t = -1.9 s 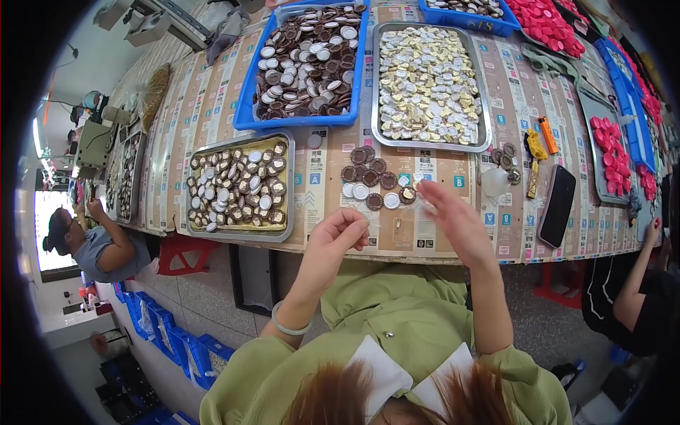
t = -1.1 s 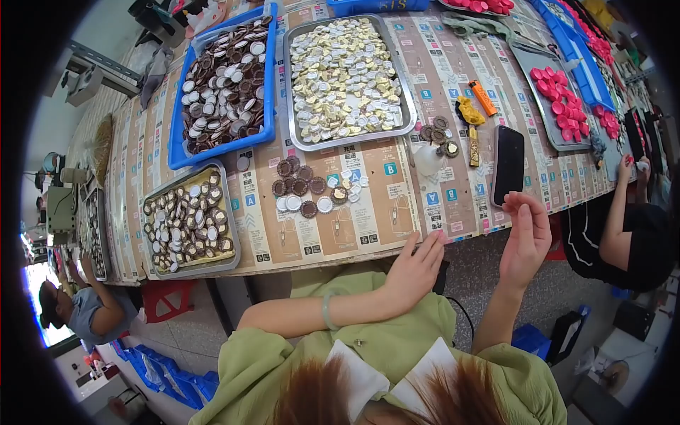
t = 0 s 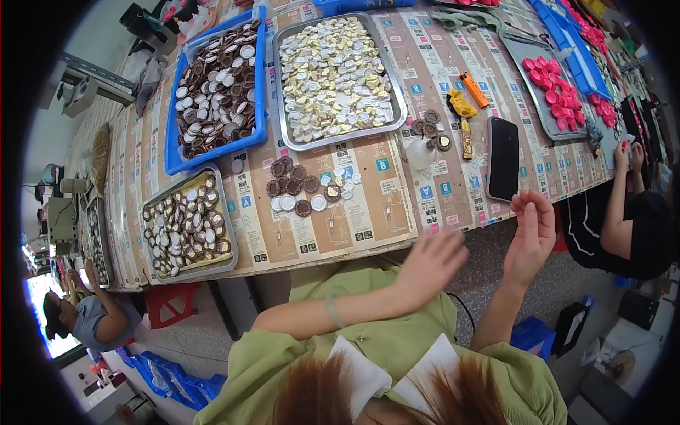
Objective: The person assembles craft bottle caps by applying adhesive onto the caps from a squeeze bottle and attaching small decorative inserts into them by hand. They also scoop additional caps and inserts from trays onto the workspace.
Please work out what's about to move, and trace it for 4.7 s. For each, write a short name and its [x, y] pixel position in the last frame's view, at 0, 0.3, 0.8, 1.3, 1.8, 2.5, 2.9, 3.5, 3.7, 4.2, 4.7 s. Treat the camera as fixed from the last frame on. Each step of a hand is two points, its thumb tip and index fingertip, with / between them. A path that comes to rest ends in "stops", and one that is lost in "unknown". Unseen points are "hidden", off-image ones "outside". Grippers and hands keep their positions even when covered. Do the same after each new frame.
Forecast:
translucent glue squeeze bottle: [421, 154] [421, 154] [421, 154] [421, 154] [421, 154] [421, 154] [421, 154] [420, 152] [427, 163] [378, 211] [401, 213]
handful of gold and white inserts: hidden hidden hidden hidden [341, 94] [338, 143] [335, 177] [345, 175] stops
brown cap with white back: [303, 208] [303, 208] [303, 208] [303, 208] [303, 208] [303, 208] [303, 210] [303, 212] [323, 219] [354, 219] [336, 217]
left hand: [449, 276]/[465, 263] [366, 142]/[360, 132] [334, 81]/[328, 78] [324, 94]/[311, 81] [321, 66]/[329, 68] [355, 142]/[358, 139] [303, 188]/[301, 167] [300, 216]/[292, 204] [306, 219]/[309, 211] [333, 230]/[343, 211] [299, 214]/[323, 201]
right hand: [531, 207]/[531, 192] [458, 204]/[455, 192] [364, 161]/[365, 146] [334, 87]/[341, 69] [345, 66]/[335, 64] [376, 135]/[365, 137] [357, 169]/[359, 146] [421, 159]/[442, 138] [416, 171]/[420, 154] [374, 214]/[359, 194] [392, 229]/[411, 199]

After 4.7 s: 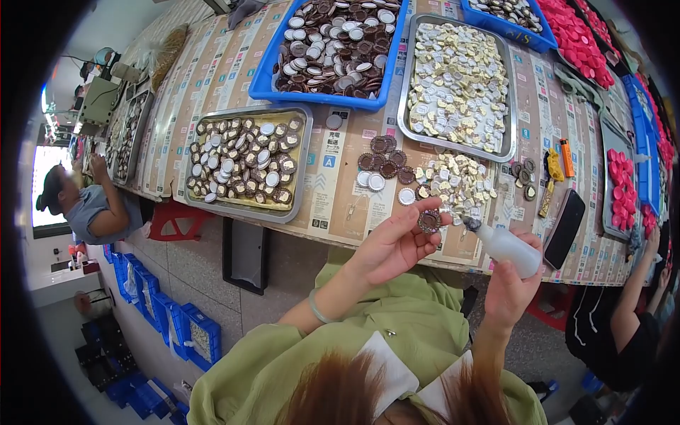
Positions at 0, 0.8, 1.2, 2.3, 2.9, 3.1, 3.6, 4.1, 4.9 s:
translucent glue squeeze bottle: [508, 249] [494, 256] [494, 256] [485, 260] [531, 217] stops
brown cap with white back: [429, 221] [434, 229] [431, 227] [430, 232] [414, 219] [405, 223] [405, 236] [417, 240] [433, 248]
small gold insert: hidden hidden hidden hidden hidden hidden [450, 222] [467, 236] [432, 249]
left hand: [410, 206]/[435, 203] [418, 213]/[444, 218] [416, 213]/[442, 217] [417, 212]/[441, 225] [399, 208]/[422, 205] [391, 215]/[413, 209] [388, 223]/[408, 220] [404, 230]/[424, 226] [419, 242]/[434, 237]
right hand: [503, 261]/[520, 241] [484, 265]/[509, 250] [482, 265]/[507, 252] [471, 267]/[498, 252] [529, 222]/[544, 212] [529, 222]/[549, 220] [459, 226]/[460, 217] [475, 247]/[477, 237] [433, 261]/[439, 253]

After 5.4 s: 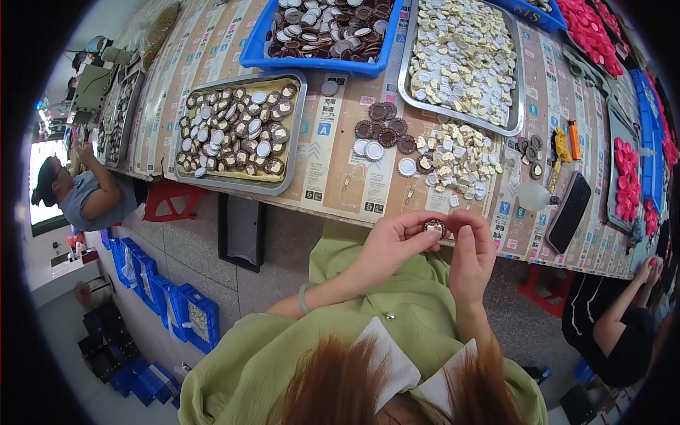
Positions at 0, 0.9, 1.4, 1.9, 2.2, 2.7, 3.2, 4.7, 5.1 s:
translucent glue squeeze bottle: [534, 197] [534, 197] [534, 197] [534, 197] [534, 197] [534, 197] [538, 188] [500, 246] [544, 236]
brown cap with white back: [361, 148] [361, 148] [361, 148] [361, 148] [361, 148] [361, 148] [359, 150] hidden [436, 214]
small gold insert: [433, 226] [437, 242] [439, 239] [436, 237] [436, 236] hidden hidden hidden hidden
left hand: [435, 233]/[445, 217] [438, 254]/[429, 221] [440, 247]/[432, 240] [437, 246]/[431, 239] [436, 243]/[430, 239] [297, 141]/[282, 133] [374, 157]/[368, 133] unknown
right hand: [464, 228]/[456, 217] [447, 237]/[454, 212] [450, 238]/[465, 223] [446, 236]/[459, 228] [447, 237]/[460, 225] [552, 228]/[581, 235] [533, 193]/[541, 184] [492, 258]/[517, 237] [539, 250]/[552, 230]

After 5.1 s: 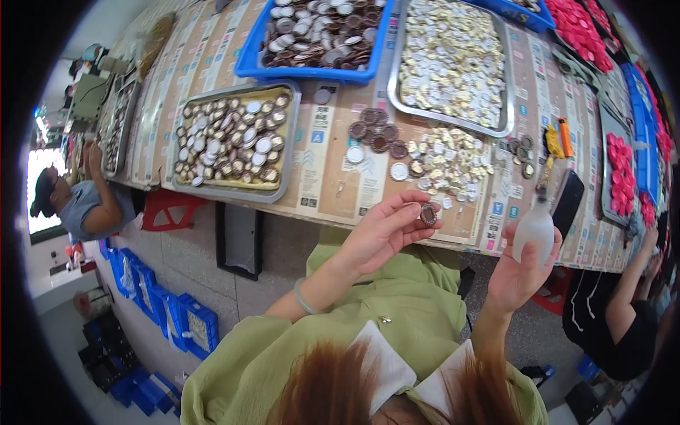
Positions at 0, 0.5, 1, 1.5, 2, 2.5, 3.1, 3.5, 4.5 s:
translucent glue squeeze bottle: [534, 232] [575, 256] [517, 229] [463, 226] [498, 239] [492, 240] [488, 243] [489, 244] [523, 201]
brown cap with white back: [428, 216] [529, 153] hidden hidden hidden hidden hidden hidden hidden
brown cap with white back: [399, 171] [399, 171] [400, 173] [417, 209] [415, 201] [422, 210] [422, 209] [422, 210] [399, 199]
left hand: [414, 203]/[429, 197] [522, 181]/[532, 162] [403, 181]/[403, 162] [404, 194]/[423, 188] [391, 189]/[418, 180] [401, 196]/[429, 195] [400, 194]/[427, 193] [402, 197]/[428, 195] [381, 190]/[402, 185]
right hand: [531, 246]/[544, 226] [568, 260]/[581, 246] [511, 238]/[531, 215] [464, 238]/[468, 209] [494, 253]/[518, 226] [488, 253]/[513, 230] [478, 255]/[504, 236] [481, 253]/[506, 236] [501, 218]/[515, 211]

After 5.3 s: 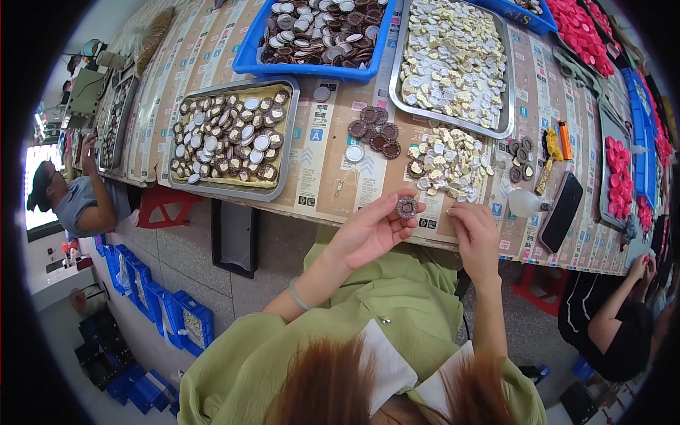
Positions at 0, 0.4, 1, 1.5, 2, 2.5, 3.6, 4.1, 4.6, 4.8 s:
translucent glue squeeze bottle: [524, 203] [524, 203] [524, 203] [524, 203] [524, 203] [524, 203] [527, 205] [478, 223] [499, 257] [494, 256]
brown cap with white back: [406, 206] [413, 212] [422, 222] [424, 225] [420, 225] [421, 227] hidden hidden hidden hidden
brown cap with white back: [355, 153] [355, 153] [355, 153] [355, 153] [355, 153] [355, 153] [341, 154] [420, 202] [425, 207] [428, 210]
small gold insert: [449, 211] [451, 209] [422, 222] [422, 225] [415, 224] [418, 226] hidden hidden hidden hidden
left hand: [390, 195]/[411, 190] [397, 201]/[417, 197] [407, 208]/[426, 209] [424, 231]/[433, 213] [419, 229]/[428, 218] [421, 231]/[430, 223] [350, 162]/[339, 141] [402, 199]/[423, 181] [412, 211]/[429, 189] [414, 213]/[431, 190]
right hand: [460, 217]/[461, 211] [455, 217]/[457, 211] [428, 234]/[430, 224] [438, 235]/[434, 223] [451, 226]/[447, 215] [450, 230]/[444, 220] [520, 199]/[533, 189] [470, 239]/[482, 197] [488, 275]/[518, 246] [475, 273]/[511, 245]

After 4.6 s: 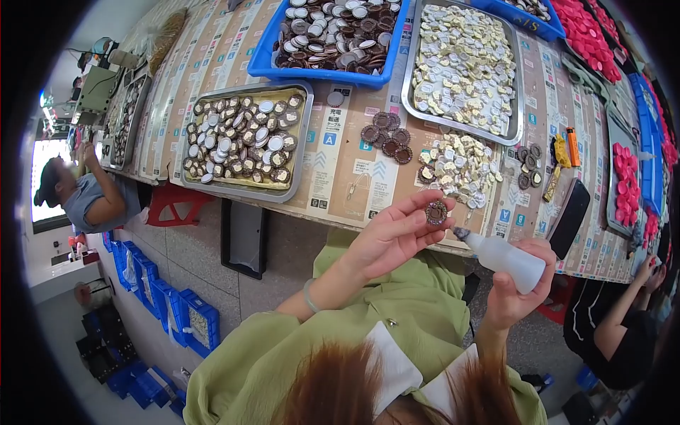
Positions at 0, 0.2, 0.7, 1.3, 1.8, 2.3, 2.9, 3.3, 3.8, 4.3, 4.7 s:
translucent glue squeeze bottle: [506, 260] [501, 259] [502, 254] [498, 255] [539, 212] [535, 207] stops
brown cap with white back: [436, 211] [438, 214] [437, 216] [438, 218] [431, 212] [424, 206] [422, 208] [424, 211] [439, 225] [441, 229] [439, 230]
small gold insert: hidden hidden hidden hidden hidden [472, 203] [469, 218] [464, 217] [439, 225] stops
left hand: [423, 215]/[440, 194] [425, 217]/[442, 195] [423, 218]/[440, 195] [422, 219]/[441, 199] [413, 212]/[434, 193] [408, 204]/[426, 189] [405, 204]/[423, 191] [409, 210]/[426, 196] [425, 225]/[441, 210] [428, 229]/[443, 215] [425, 229]/[441, 217]
right hand: [495, 278]/[525, 250] [482, 275]/[518, 250] [487, 267]/[512, 247] [480, 268]/[509, 247] [537, 216]/[551, 211] [479, 214]/[485, 206] [484, 222]/[486, 217] [474, 227]/[474, 217] [447, 238]/[447, 229] [449, 243]/[447, 231] [447, 245]/[444, 234]

